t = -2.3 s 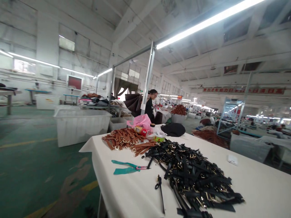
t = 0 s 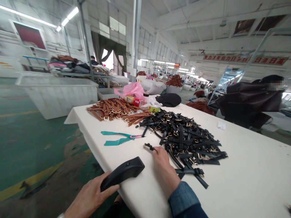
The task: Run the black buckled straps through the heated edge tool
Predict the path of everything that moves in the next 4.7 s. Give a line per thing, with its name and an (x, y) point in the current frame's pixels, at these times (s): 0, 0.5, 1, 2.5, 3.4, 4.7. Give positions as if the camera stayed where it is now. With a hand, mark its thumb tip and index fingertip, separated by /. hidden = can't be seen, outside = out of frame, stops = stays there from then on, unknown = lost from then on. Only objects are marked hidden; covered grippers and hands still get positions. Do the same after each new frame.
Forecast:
black handheld edge tool: (123, 173) (131, 177) (141, 196) (144, 197) (147, 198) (148, 185)
black buckled strap: (157, 153) (170, 193) (182, 211) stops
left hand: (119, 184)/(118, 181) (126, 190)/(124, 184) (131, 213)/(130, 198) (133, 212)/(129, 203) (134, 211)/(141, 199) (141, 190)/(139, 183)
right hand: (154, 153)/(150, 155) (170, 193)/(165, 187) (173, 211)/(170, 199) (174, 196)/(173, 199) (174, 193)/(174, 196) (172, 210)/(169, 200)

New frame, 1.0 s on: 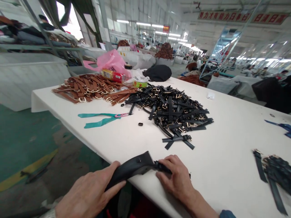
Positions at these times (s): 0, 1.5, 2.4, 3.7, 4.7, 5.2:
black handheld edge tool: (131, 167) (132, 169) (134, 169) (134, 159) (143, 157) (140, 157)
left hand: (121, 182)/(119, 171) (121, 183)/(117, 176) (119, 183)/(128, 171) (126, 164)/(124, 158) (135, 164)/(131, 157) (132, 165)/(128, 159)
right hand: (161, 173)/(158, 165) (162, 161)/(161, 164) (162, 159)/(162, 162) (160, 172)/(157, 166) (163, 171)/(163, 167) (168, 175)/(166, 172)

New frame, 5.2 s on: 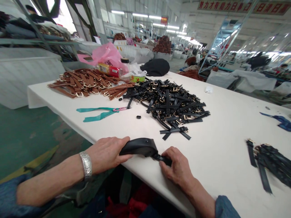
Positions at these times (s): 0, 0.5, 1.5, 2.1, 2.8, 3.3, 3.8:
black handheld edge tool: (138, 147) (146, 154) hidden (139, 144) (137, 141) (148, 146) (140, 144)
left hand: (130, 154)/(126, 149) (135, 159)/(134, 155) unknown
right hand: (165, 162)/(163, 160) (166, 164)/(164, 160) (169, 167)/(167, 151) (169, 167)/(167, 150) (169, 167)/(167, 151) (169, 166)/(167, 151) (168, 166)/(166, 153)

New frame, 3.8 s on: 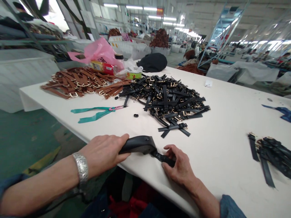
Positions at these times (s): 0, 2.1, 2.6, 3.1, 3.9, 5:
black handheld edge tool: (136, 144) hidden hidden (122, 146) (131, 152) (148, 156)
black buckled strap: (173, 127) (173, 127) (187, 139) (182, 166) (179, 163) (185, 170)
right hand: (167, 165)/(164, 151) (221, 134)/(220, 127) (187, 135)/(186, 135) (188, 172)/(175, 160) (162, 159)/(165, 158) (175, 167)/(172, 165)

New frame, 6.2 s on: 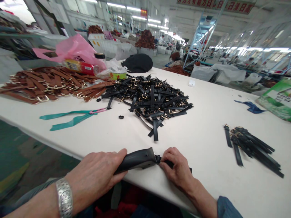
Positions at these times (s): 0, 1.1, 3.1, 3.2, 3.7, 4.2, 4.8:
black handheld edge tool: (135, 159) (136, 155) hidden (142, 151) (132, 156) (140, 151) (140, 158)
left hand: (123, 168)/(122, 166) (123, 162)/(123, 158) unknown
right hand: (162, 163)/(162, 166) (164, 149)/(165, 153) (163, 162)/(162, 160) (163, 163)/(163, 160) (164, 164)/(163, 162) (163, 165)/(161, 160) (162, 163)/(160, 159)

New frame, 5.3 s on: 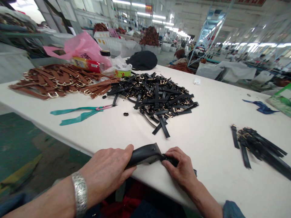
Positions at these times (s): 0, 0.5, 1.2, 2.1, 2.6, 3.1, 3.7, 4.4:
black handheld edge tool: (141, 154) (147, 148) (154, 157) (154, 155) (139, 149) (147, 145) (136, 162) (145, 167)
black buckled strap: (176, 163) (177, 163) (181, 167) (182, 167) (177, 165) (176, 164) (177, 172) (181, 173)
left hand: (133, 165)/(131, 159) (138, 158)/(135, 154) (142, 163)/(142, 160) (141, 161)/(142, 158) (130, 157)/(126, 154) (139, 153)/(136, 149) (126, 169)/(124, 167) (131, 173)/(132, 170)
right hand: (165, 161)/(164, 158) (168, 162)/(166, 156) (174, 167)/(172, 156) (173, 166)/(172, 158) (172, 166)/(170, 161) (172, 164)/(170, 161) (171, 174)/(166, 173) (172, 174)/(170, 156)

